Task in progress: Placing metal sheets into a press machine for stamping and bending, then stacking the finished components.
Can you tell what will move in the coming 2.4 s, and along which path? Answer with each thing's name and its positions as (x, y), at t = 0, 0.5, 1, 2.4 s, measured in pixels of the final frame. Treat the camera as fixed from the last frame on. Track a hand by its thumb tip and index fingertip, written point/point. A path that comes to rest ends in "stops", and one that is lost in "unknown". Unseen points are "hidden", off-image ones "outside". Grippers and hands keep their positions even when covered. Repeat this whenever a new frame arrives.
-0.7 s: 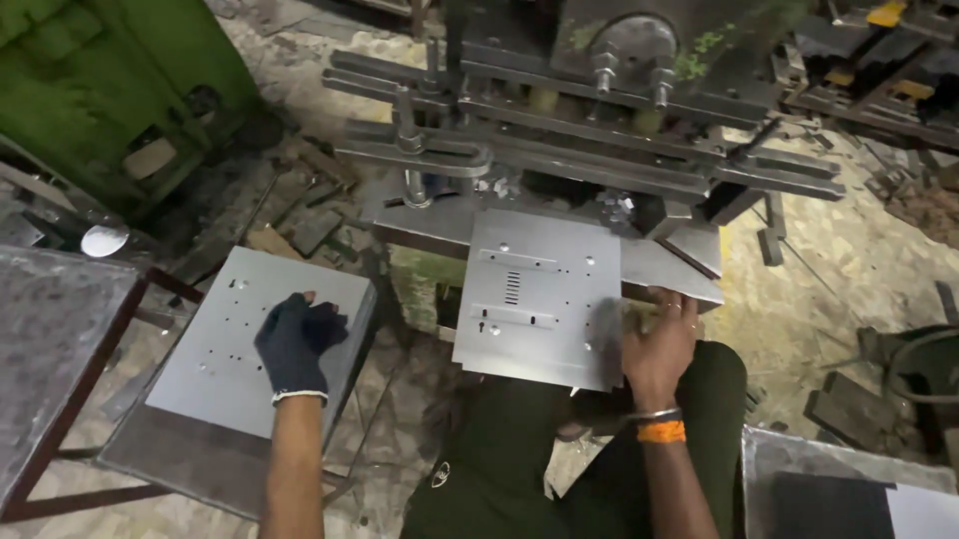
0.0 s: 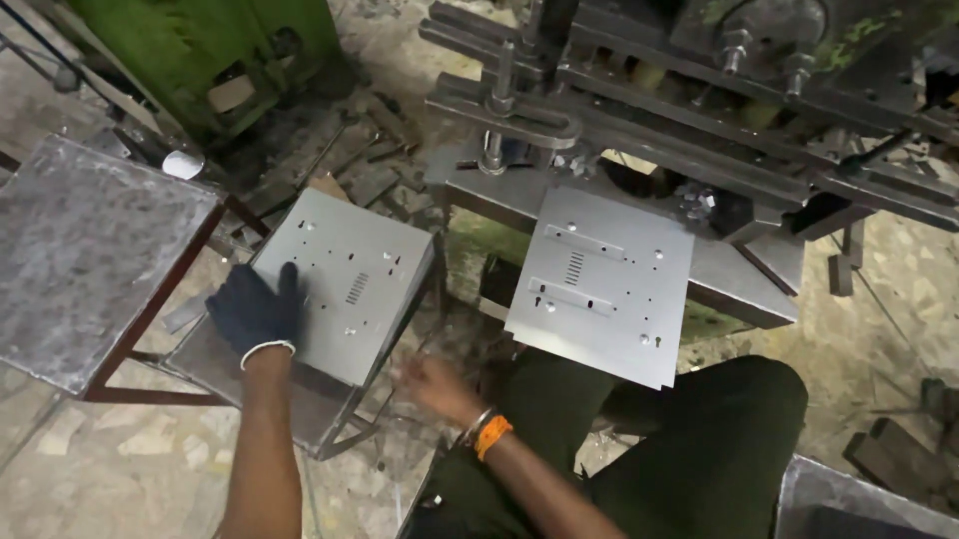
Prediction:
perforated gray metal sheet: (336, 286) (340, 287) (339, 287) (686, 216)
left hand: (290, 268)/(253, 278) (299, 275)/(260, 290) (253, 235)/(233, 276) (614, 197)/(618, 195)
right hand: (395, 377)/(408, 381) (387, 354)/(392, 361) (389, 353)/(399, 360) (770, 272)/(758, 258)

